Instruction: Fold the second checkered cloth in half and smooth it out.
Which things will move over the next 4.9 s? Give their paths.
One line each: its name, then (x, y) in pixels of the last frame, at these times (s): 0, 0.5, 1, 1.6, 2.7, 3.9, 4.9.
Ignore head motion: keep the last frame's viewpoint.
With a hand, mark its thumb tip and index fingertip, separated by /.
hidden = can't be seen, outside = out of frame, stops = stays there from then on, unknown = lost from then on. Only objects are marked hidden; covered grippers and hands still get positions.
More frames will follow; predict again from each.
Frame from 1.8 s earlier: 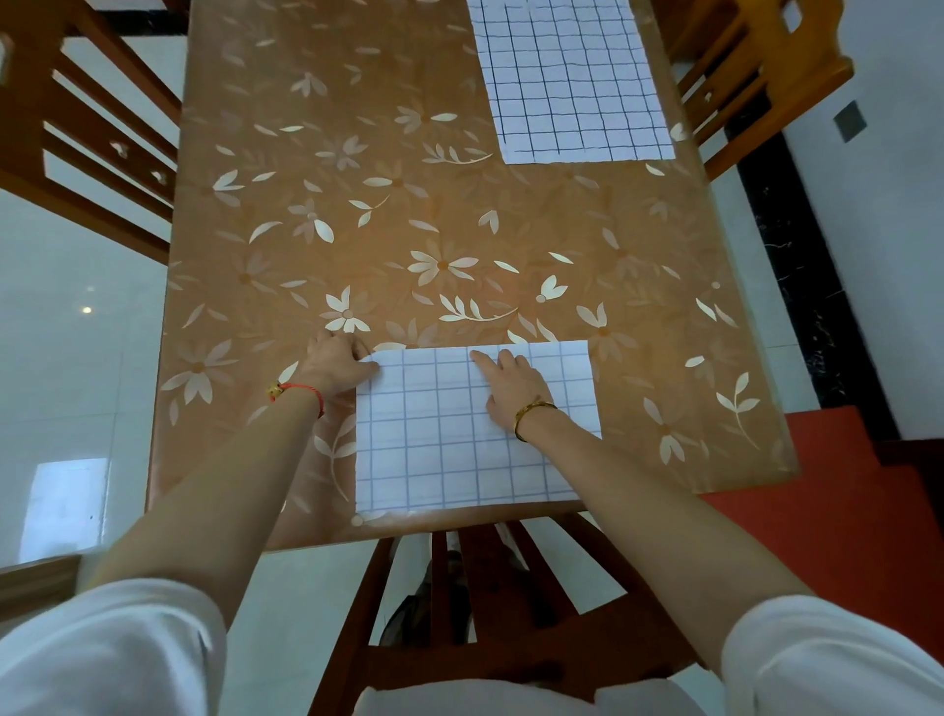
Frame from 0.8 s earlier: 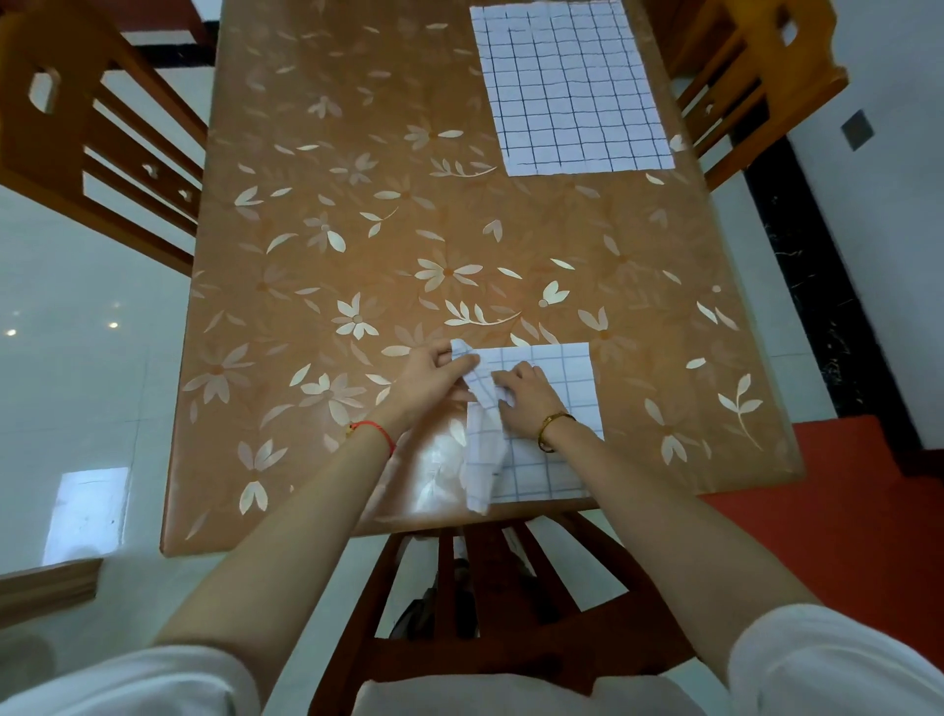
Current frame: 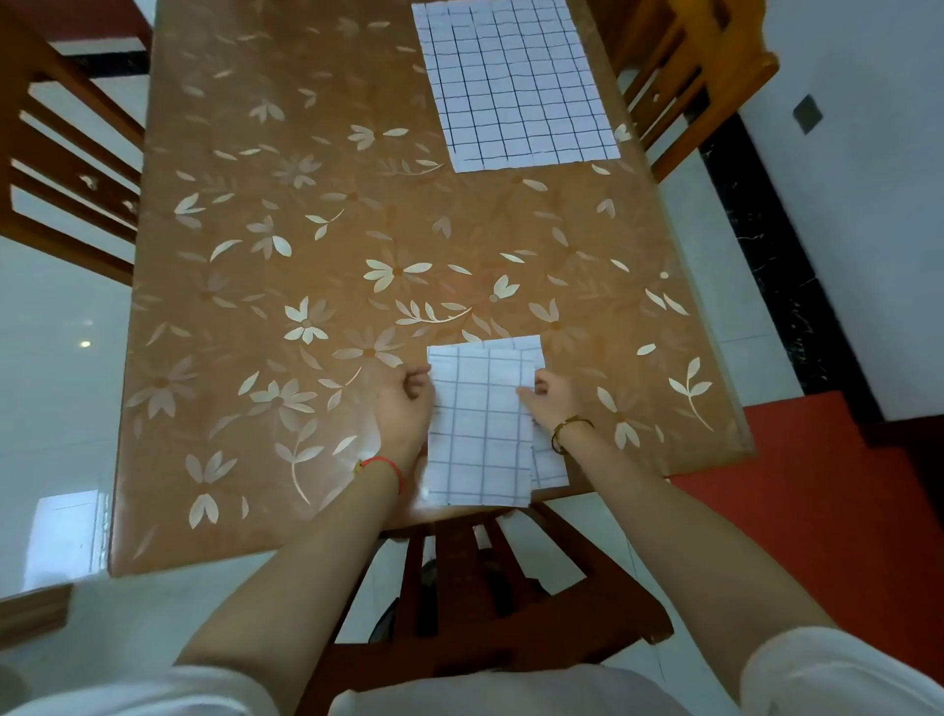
white cloth with blue checks: (487, 424) (503, 415) (490, 419) (451, 438) (458, 440) (457, 445) (457, 448)
left hand: (422, 383)/(430, 374) (443, 426)/(434, 397) (440, 433)/(435, 423) (406, 432)/(395, 433) (401, 384)/(397, 375) (384, 432)/(396, 391) (385, 529)/(399, 513)
right hand: (518, 392)/(529, 402) (547, 379)/(561, 380) (530, 377)/(539, 387) (494, 399)/(507, 402) (502, 393)/(510, 402) (428, 410)/(411, 378) (441, 415)/(419, 382)

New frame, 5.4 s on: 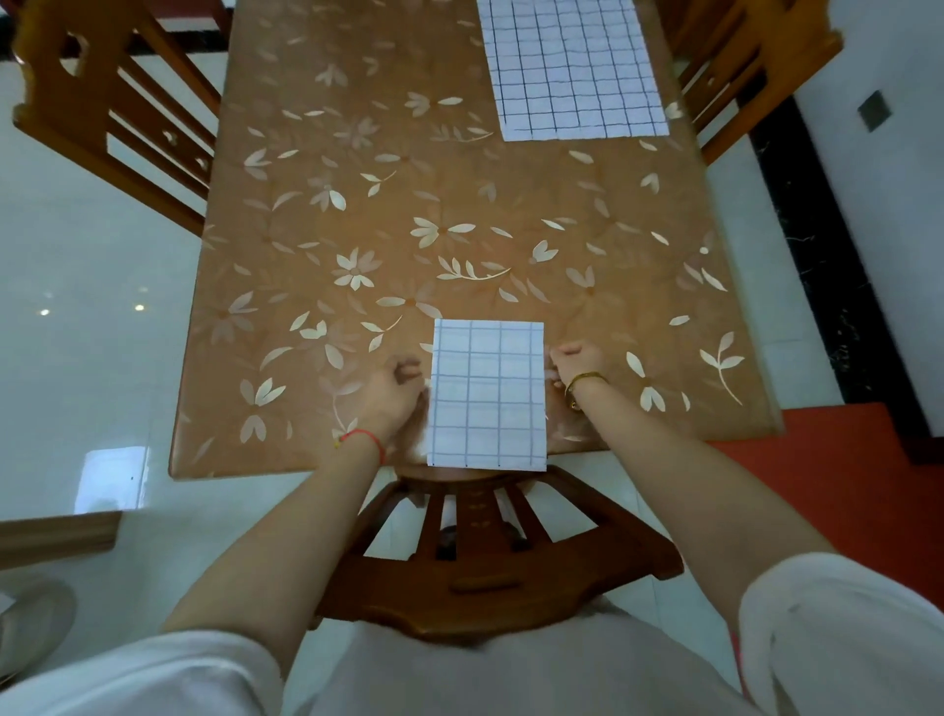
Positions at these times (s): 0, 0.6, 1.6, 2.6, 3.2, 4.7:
white cloth with blue checks: (487, 394) (487, 394) (483, 366) (492, 370) (492, 371) (473, 367)
left hand: (415, 381)/(418, 364) (444, 346)/(442, 332) (426, 321)/(428, 312) (421, 350)/(423, 354) (431, 367)/(433, 368) (412, 384)/(430, 344)
right hand: (550, 350)/(549, 353) (535, 341)/(533, 346) (518, 330)/(514, 331) (530, 345)/(531, 347) (532, 359)/(529, 353) (518, 379)/(513, 358)

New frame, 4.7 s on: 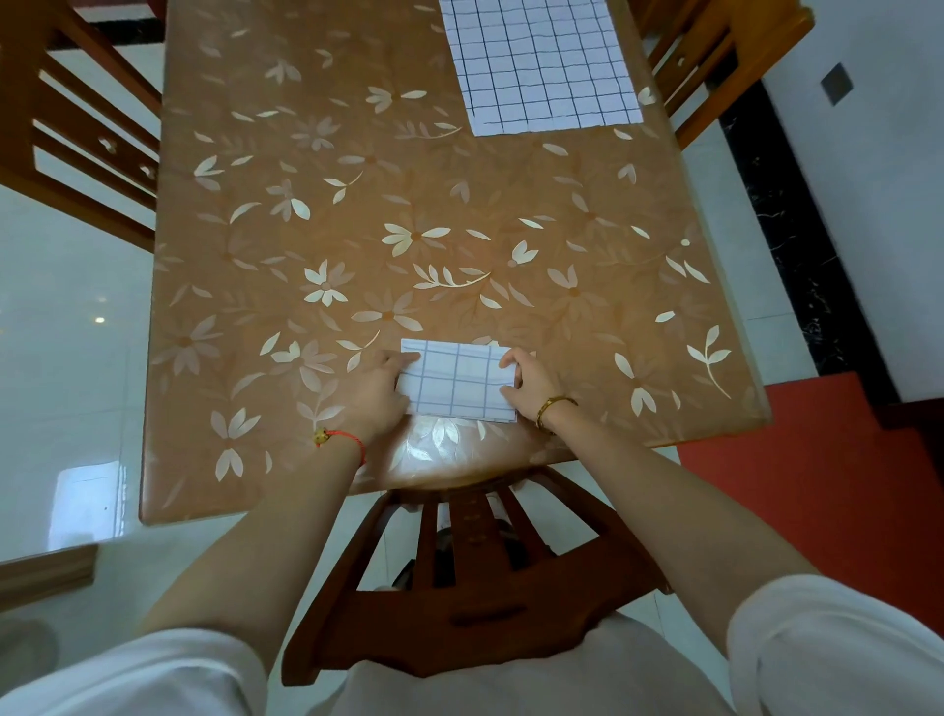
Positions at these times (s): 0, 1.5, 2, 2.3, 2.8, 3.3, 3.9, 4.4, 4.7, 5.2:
left hand: (396, 403)/(412, 359) (415, 407)/(405, 361) (410, 408)/(406, 366) (415, 419)/(406, 367) (416, 421)/(408, 368) (418, 399)/(410, 361) (413, 373)/(403, 341) (407, 375)/(408, 349) (419, 374)/(424, 368) (401, 368)/(403, 370)
right hand: (506, 389)/(500, 369) (498, 374)/(495, 342) (453, 387)/(434, 356) (455, 395)/(434, 359) (481, 442)/(464, 423) (550, 392)/(553, 404) (511, 369)/(518, 346) (514, 375)/(521, 346) (510, 369)/(514, 343) (504, 364)/(498, 367)

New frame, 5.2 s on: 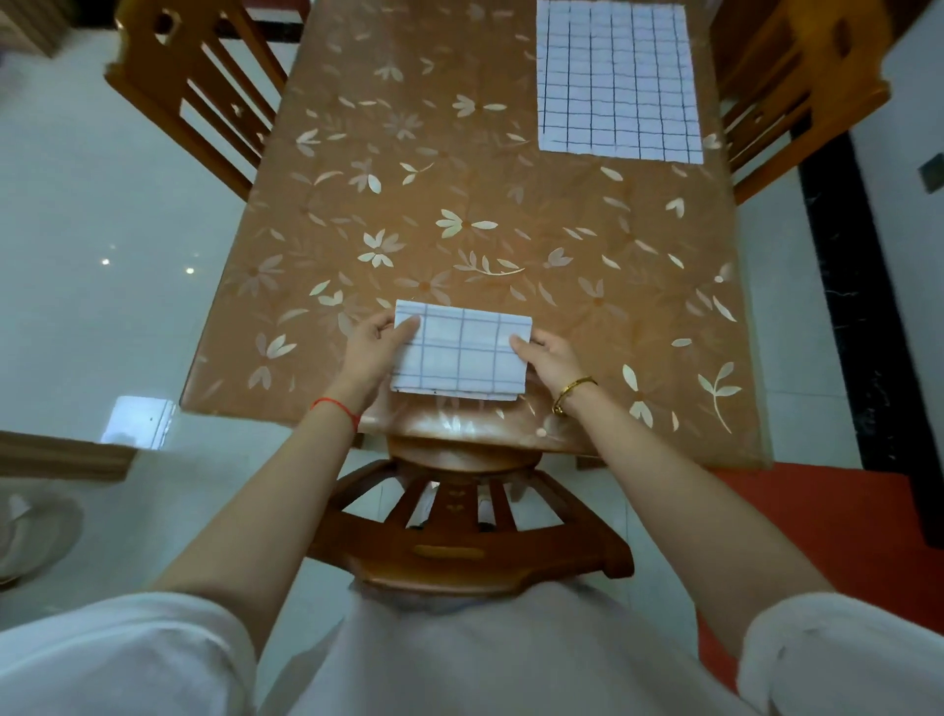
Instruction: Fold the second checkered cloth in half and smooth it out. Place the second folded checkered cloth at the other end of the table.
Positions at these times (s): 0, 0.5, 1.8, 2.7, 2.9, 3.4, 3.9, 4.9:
white cloth with blue checks: (462, 350) (395, 411) outside outside outside outside outside outside
left hand: (418, 319)/(419, 321) (323, 403)/(336, 398) outside outside outside outside outside outside
right hand: (510, 340)/(505, 343) (451, 391)/(444, 403) outside/(3, 691) outside outside outside outside outside

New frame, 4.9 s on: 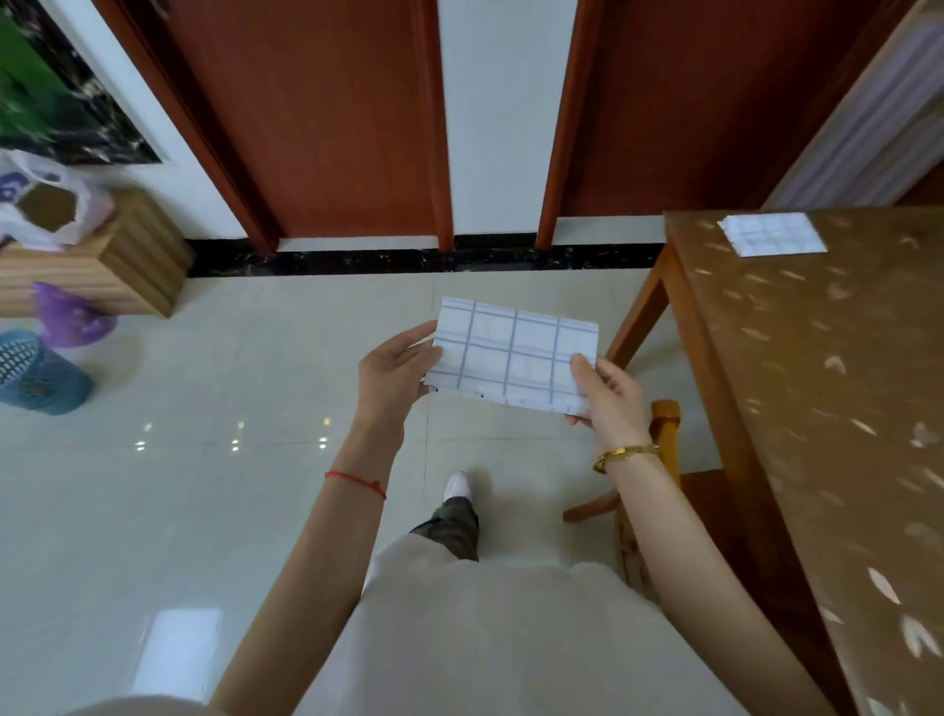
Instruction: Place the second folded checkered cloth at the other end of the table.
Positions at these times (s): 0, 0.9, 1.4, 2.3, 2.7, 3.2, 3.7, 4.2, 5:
white cloth with blue checks: (513, 356) (574, 144) (661, 70) (775, 56) (812, 82) (879, 144) (851, 217) (803, 262) (798, 281)
left hand: (438, 352)/(439, 328) (527, 122)/(530, 111) (619, 48)/(622, 48) (758, 23)/(775, 18) (810, 45)/(828, 48) (901, 102)/(924, 106) (896, 182)/(898, 194) (852, 227)/(851, 246) (846, 253)/(845, 267)
right hand: (574, 359)/(559, 367) (613, 149)/(603, 154) (700, 71)/(689, 70) (785, 58)/(774, 57) (815, 78)/(805, 73) (867, 133)/(862, 138) (817, 196)/(826, 202) (770, 243)/(769, 252) (759, 262)/(760, 266)

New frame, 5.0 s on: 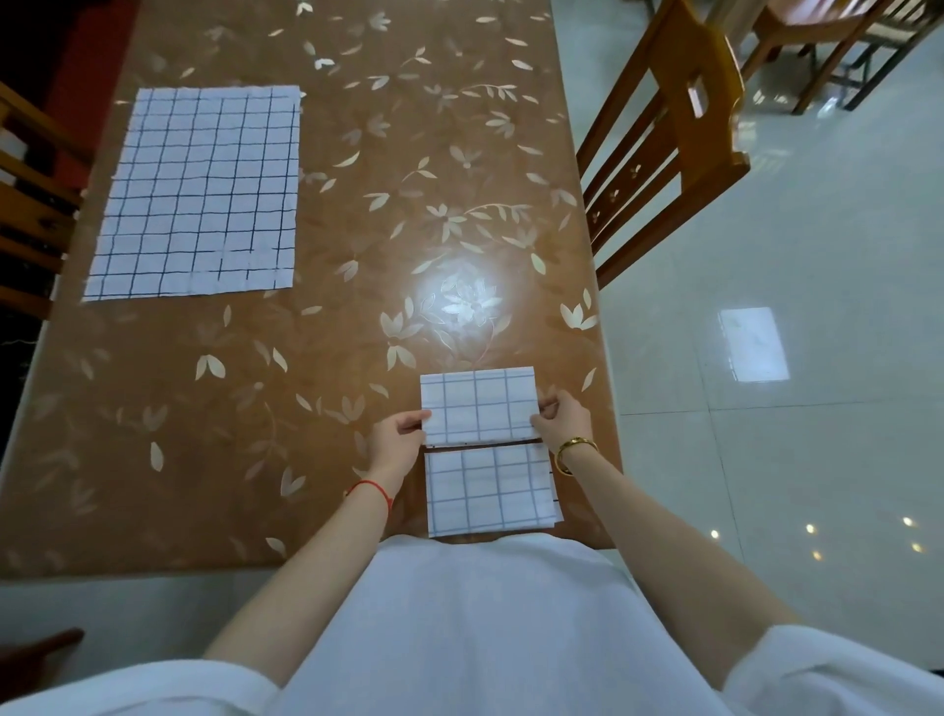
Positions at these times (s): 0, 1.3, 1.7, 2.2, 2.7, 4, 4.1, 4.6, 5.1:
left hand: (422, 432)/(425, 414) (399, 461)/(388, 441) (344, 526)/(332, 511) outside/(123, 702) outside outside outside outside outside
right hand: (539, 418)/(541, 410) (545, 399)/(533, 398) (488, 425)/(473, 430) (289, 533)/(278, 541) outside outside outside outside outside

